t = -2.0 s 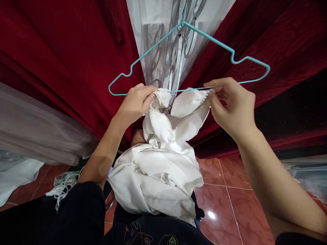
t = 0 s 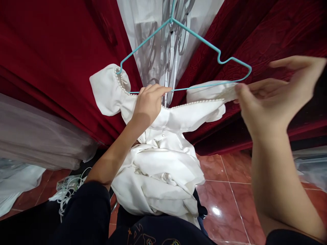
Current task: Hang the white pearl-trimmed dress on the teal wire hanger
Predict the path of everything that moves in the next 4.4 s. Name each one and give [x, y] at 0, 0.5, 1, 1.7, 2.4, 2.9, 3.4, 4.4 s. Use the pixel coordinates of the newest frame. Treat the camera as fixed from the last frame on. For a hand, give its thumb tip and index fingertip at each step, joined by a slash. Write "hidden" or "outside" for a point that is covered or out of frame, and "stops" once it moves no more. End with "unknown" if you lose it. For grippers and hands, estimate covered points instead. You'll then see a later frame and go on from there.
white pearl-trimmed dress: [162, 142] [163, 141] [163, 143] [160, 145] [160, 147] [162, 146] [162, 145] [161, 148]
left hand: [156, 96]/[171, 93] [153, 97]/[167, 94] [152, 98]/[168, 95] [143, 88]/[147, 80] [115, 110]/[119, 106] [146, 91]/[153, 90] [142, 95]/[150, 93] [145, 97]/[152, 97]
right hand: [232, 89]/[264, 68] [246, 59]/[279, 40] [211, 46]/[230, 35] [173, 96]/[171, 93] [166, 92]/[170, 94] [176, 92]/[177, 86] [243, 61]/[243, 54] [192, 88]/[188, 86]

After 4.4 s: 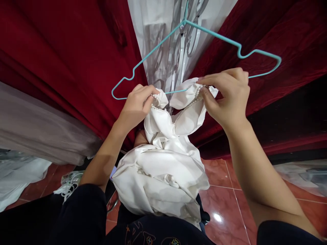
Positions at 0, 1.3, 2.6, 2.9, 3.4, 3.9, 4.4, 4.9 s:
white pearl-trimmed dress: [165, 148] [163, 146] [159, 144] [164, 145] [163, 143] [168, 148] [166, 146] [165, 145]
teal wire hanger: [186, 58] [184, 59] [181, 59] [184, 57] [183, 58] [182, 58] [183, 55] [178, 56]
left hand: [151, 97]/[158, 96] [163, 87]/[165, 75] [160, 98]/[175, 93] [157, 95]/[165, 87] [108, 75]/[113, 69] [136, 109]/[144, 111] [148, 95]/[156, 91] [143, 95]/[154, 89]
right hand: [200, 89]/[195, 87] [196, 94]/[192, 93] [201, 86]/[195, 81] [186, 98]/[178, 94] [183, 91]/[180, 93] [182, 92]/[181, 92] [221, 75]/[229, 58] [250, 81]/[252, 74]

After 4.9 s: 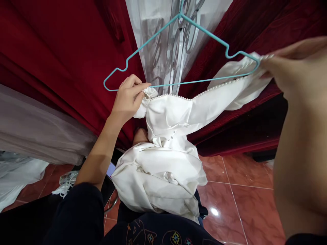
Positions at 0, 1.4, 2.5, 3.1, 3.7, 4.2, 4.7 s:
teal wire hanger: [178, 52] [186, 53] [187, 54] [185, 53] [183, 54] [178, 55] [179, 55]
left hand: [142, 93]/[153, 87] [119, 64]/[124, 56] [106, 67]/[107, 69] [135, 66]/[146, 61] [160, 94]/[174, 92] [154, 96]/[168, 96] [155, 98]/[170, 99]
right hand: [250, 78]/[251, 71] [206, 91]/[199, 90] [206, 91]/[200, 89] [204, 90]/[196, 89] [262, 88]/[266, 83] [266, 54]/[265, 49] [263, 46]/[264, 39]

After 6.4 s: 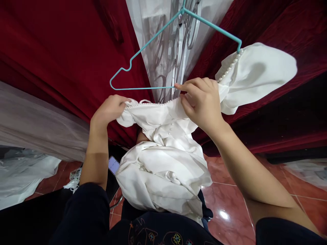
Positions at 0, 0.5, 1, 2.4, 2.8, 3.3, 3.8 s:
white pearl-trimmed dress: [168, 143] [168, 144] [167, 143] [160, 144] [163, 144] [167, 142] [161, 143]
left hand: [124, 104]/[133, 103] [143, 93]/[151, 91] [137, 95]/[149, 91] [123, 60]/[127, 50] [160, 92]/[176, 86] [155, 90]/[171, 88] [154, 90]/[168, 87]
right hand: [182, 96]/[175, 88] [192, 88]/[191, 76] [283, 51]/[278, 40] [213, 91]/[201, 87] [211, 88]/[202, 85] [282, 74]/[303, 68] [208, 75]/[208, 68]

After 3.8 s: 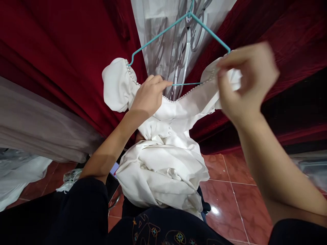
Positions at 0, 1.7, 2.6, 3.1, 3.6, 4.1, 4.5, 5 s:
white pearl-trimmed dress: [166, 140] [172, 142] [170, 142] [168, 143] [165, 145] [165, 142] [168, 142] [171, 140]
teal wire hanger: [185, 52] [188, 52] [182, 50] [189, 52] [187, 59] [187, 61] [200, 52] [197, 47]
left hand: [159, 89]/[173, 87] [135, 99]/[141, 99] [139, 88]/[150, 87] [148, 90]/[158, 89] [127, 97]/[127, 100] [132, 55]/[138, 57] [153, 56]/[168, 44] [165, 88]/[181, 89]
right hand: [213, 76]/[213, 69] [190, 93]/[186, 89] [255, 71]/[251, 65] [208, 85]/[203, 84] [218, 91]/[208, 86] [217, 93]/[206, 87] [214, 91]/[208, 86] [254, 91]/[259, 87]

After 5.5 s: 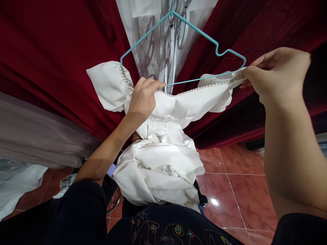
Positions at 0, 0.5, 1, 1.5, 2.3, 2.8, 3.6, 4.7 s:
white pearl-trimmed dress: [163, 137] [164, 137] [160, 139] [160, 139] [163, 140] [165, 141] [161, 140] [162, 144]
teal wire hanger: [173, 49] [172, 50] [172, 50] [176, 50] [178, 54] [173, 52] [167, 51] [174, 54]
left hand: [152, 89]/[167, 88] [151, 91]/[167, 90] [150, 93]/[167, 89] [130, 71]/[125, 63] unknown
right hand: [244, 76]/[247, 71] [261, 45]/[277, 29] [200, 64]/[197, 59] [177, 93]/[169, 87] [178, 94]/[171, 92] [176, 96]/[167, 89] [233, 62]/[229, 53] [196, 92]/[193, 91]

